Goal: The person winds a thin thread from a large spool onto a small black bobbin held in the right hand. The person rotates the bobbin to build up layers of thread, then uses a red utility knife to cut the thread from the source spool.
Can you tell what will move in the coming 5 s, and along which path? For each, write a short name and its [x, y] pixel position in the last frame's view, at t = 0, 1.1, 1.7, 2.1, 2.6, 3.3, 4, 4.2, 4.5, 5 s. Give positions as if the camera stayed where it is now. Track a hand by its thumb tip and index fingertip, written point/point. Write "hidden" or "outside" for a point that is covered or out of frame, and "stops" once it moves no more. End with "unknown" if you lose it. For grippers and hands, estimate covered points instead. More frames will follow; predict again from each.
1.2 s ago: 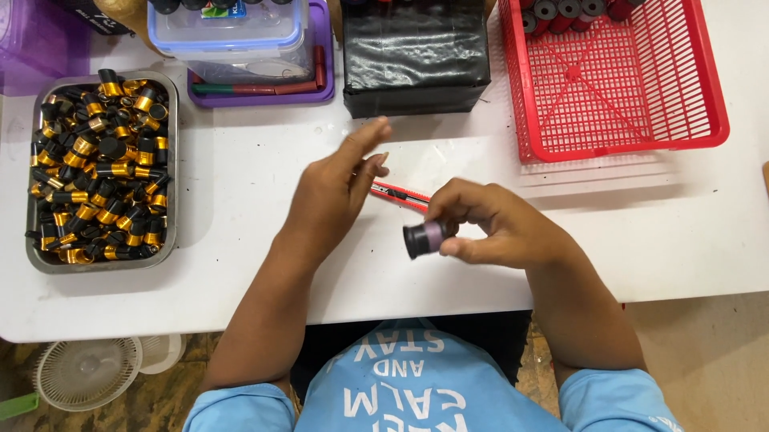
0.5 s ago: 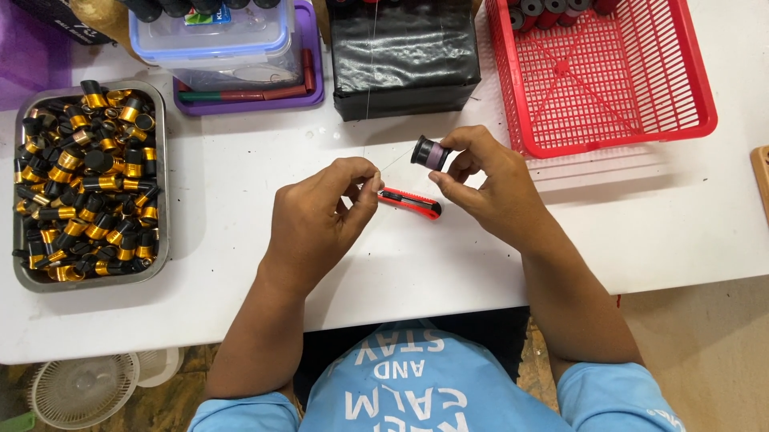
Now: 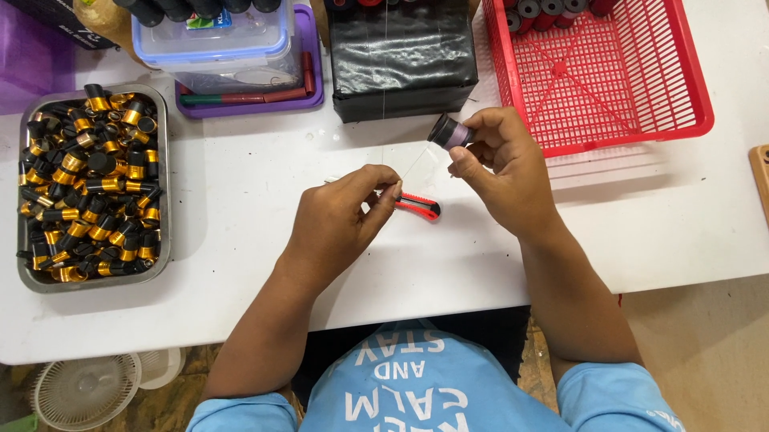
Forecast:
small black bobbin with purple thread: [451, 133] [434, 148] [427, 151] [416, 155] [399, 166] [369, 162] [238, 124] [281, 132] [354, 159] [359, 161]
red utility knife: [408, 203] [408, 203] [408, 203] [408, 203] [405, 200] [401, 196] [418, 151] [446, 128] [423, 148] [401, 161]
left hand: [394, 187]/[394, 183] [407, 185]/[414, 147] [407, 183]/[412, 149] [406, 173]/[401, 141] [382, 152]/[421, 145] [345, 140]/[395, 147] [201, 108]/[264, 105] [245, 111]/[303, 118] [330, 134]/[374, 146] [339, 136]/[380, 149]
right hand: [456, 151]/[469, 127] [461, 133]/[426, 129] [441, 152]/[418, 146] [433, 156]/[420, 154] [406, 180]/[403, 172] [401, 203]/[404, 179] [424, 168]/[432, 158] [452, 148]/[459, 140] [429, 162]/[418, 143] [409, 172]/[411, 147]

